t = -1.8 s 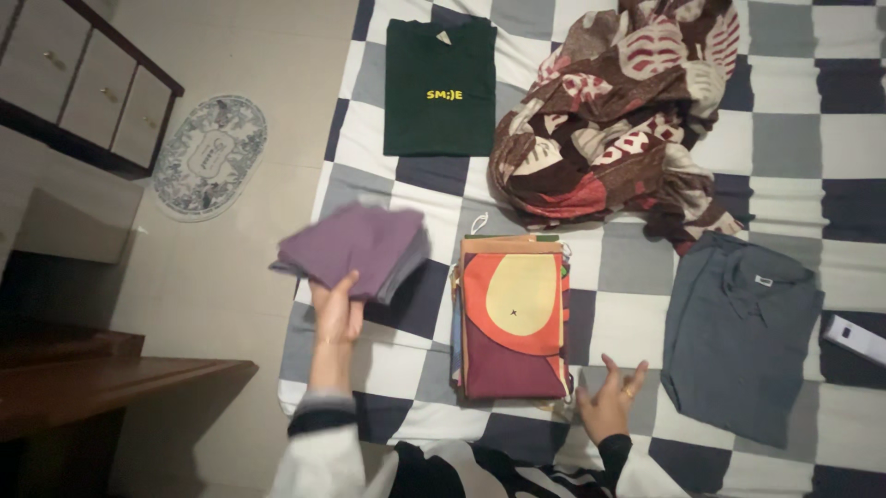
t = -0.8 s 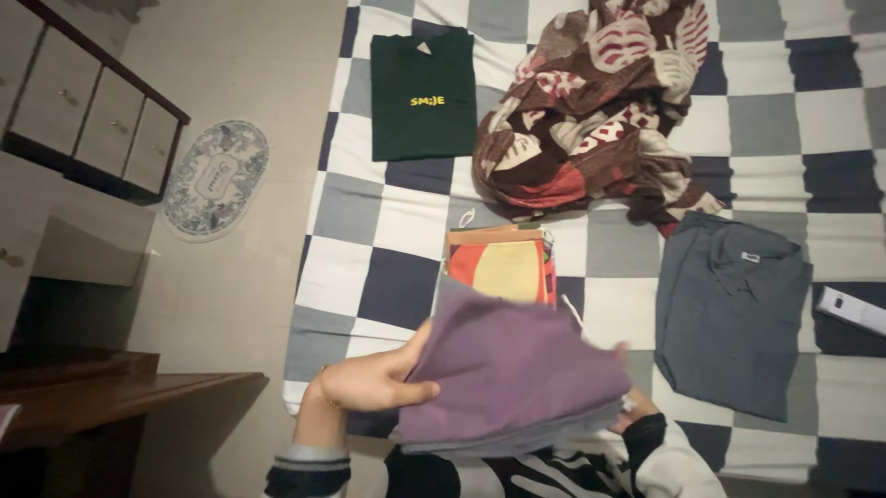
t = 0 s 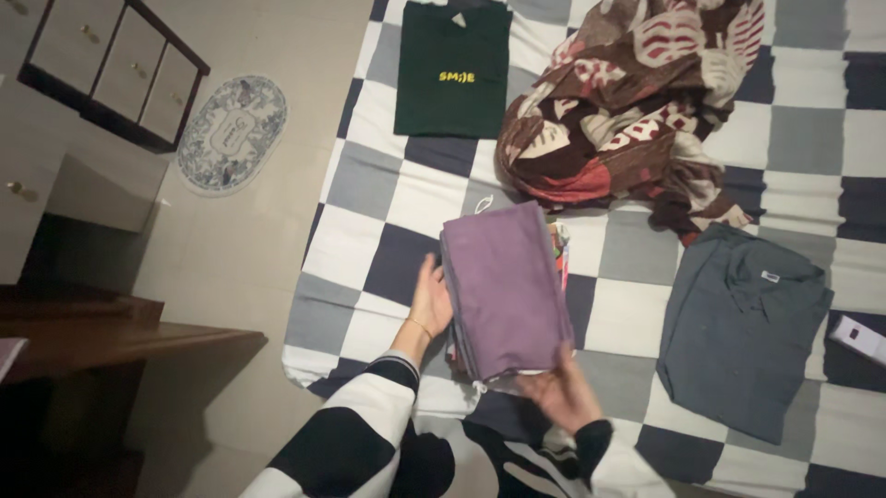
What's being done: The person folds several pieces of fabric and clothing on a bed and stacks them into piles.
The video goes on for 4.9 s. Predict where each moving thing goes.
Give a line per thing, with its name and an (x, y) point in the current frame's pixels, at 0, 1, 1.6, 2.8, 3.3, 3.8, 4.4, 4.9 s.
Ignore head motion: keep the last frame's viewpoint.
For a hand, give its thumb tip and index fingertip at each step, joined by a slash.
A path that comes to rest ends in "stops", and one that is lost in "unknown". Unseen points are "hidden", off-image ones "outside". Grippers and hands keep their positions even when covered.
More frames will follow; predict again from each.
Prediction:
folded purple and grey cloths: (507, 290) (524, 292) (524, 286) (522, 274) (520, 273) (511, 274) (509, 264) (514, 263)
left hand: (425, 256)/(462, 258) (498, 312)/(471, 283) (525, 308)/(526, 269) (485, 328)/(465, 317) (487, 326)/(459, 310) (472, 335)/(446, 331) (437, 320)/(446, 326) (484, 319)/(457, 315)
right hand: (561, 348)/(538, 350) (557, 334)/(574, 319) (534, 301)/(552, 262) (559, 345)/(572, 337) (550, 368)/(542, 328) (551, 380)/(557, 354) (583, 417)/(577, 410) (556, 334)/(569, 320)

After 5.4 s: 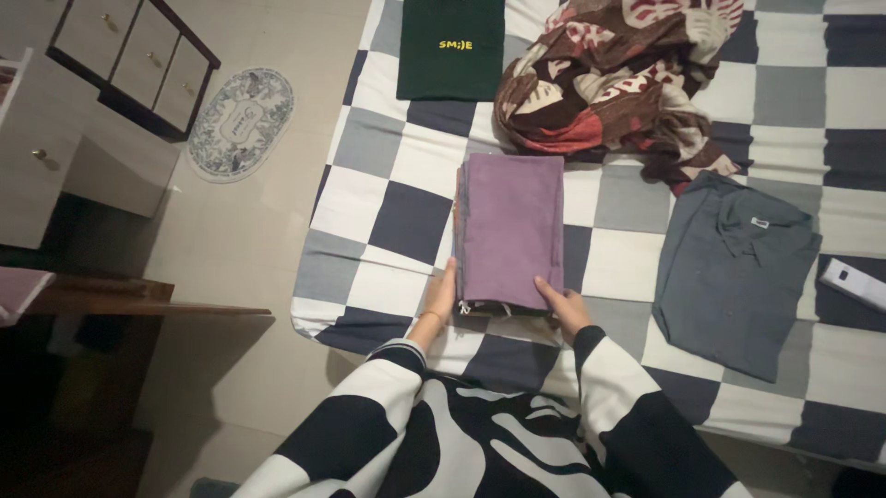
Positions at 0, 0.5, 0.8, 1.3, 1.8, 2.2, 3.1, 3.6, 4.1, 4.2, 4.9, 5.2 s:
folded purple and grey cloths: (512, 231) (520, 231) (523, 239) (525, 238) (525, 247) (526, 248) (517, 230) (505, 235) (382, 258) (375, 272) (364, 302) (364, 302)
stack of folded cloths with orange, yellow and maroon top: hidden hidden hidden (516, 253) (515, 259) (516, 260) (515, 256) (497, 258) hidden hidden hidden hidden
left hand: (453, 261)/(454, 277) (460, 268)/(457, 277) (466, 263)/(468, 277) (481, 255)/(462, 261) (462, 259)/(460, 253) (486, 280)/(472, 280) (466, 259)/(474, 256) (456, 257)/(455, 247) (335, 290)/(329, 276) (330, 299)/(321, 289) (465, 265)/(461, 256) (482, 253)/(464, 252)
right hand: (541, 281)/(551, 294) (550, 279)/(555, 291) (563, 274)/(557, 284) (562, 262)/(556, 281) (554, 273)/(552, 283) (584, 292)/(555, 306) (577, 296)/(543, 300) (525, 258)/(534, 257) (414, 278)/(426, 258) (407, 296)/(418, 278) (544, 285)/(546, 276) (553, 277)/(563, 269)

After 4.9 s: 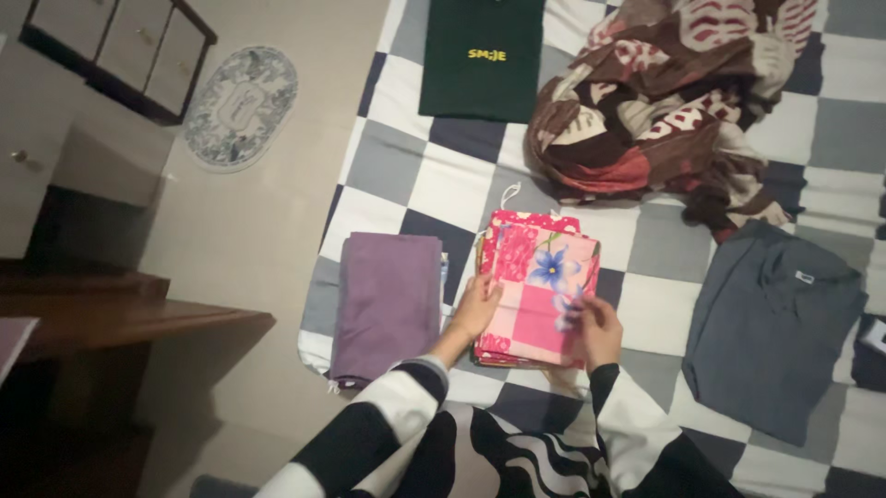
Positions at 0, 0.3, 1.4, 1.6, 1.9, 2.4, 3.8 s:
folded pink floral cloth: (541, 293) (543, 291) (537, 303) (540, 308) (544, 311) (553, 295) (644, 390)
left hand: (501, 283)/(493, 272) (515, 269)/(494, 266) (508, 295)/(478, 282) (511, 309)/(476, 304) (513, 340)/(494, 336) (506, 344)/(503, 340) (520, 497)/(557, 475)
right hand: (584, 307)/(584, 296) (589, 296)/(597, 286) (583, 280)/(577, 276) (580, 288)/(598, 283) (568, 339)/(573, 341) (593, 367)/(575, 359) outside/(655, 480)

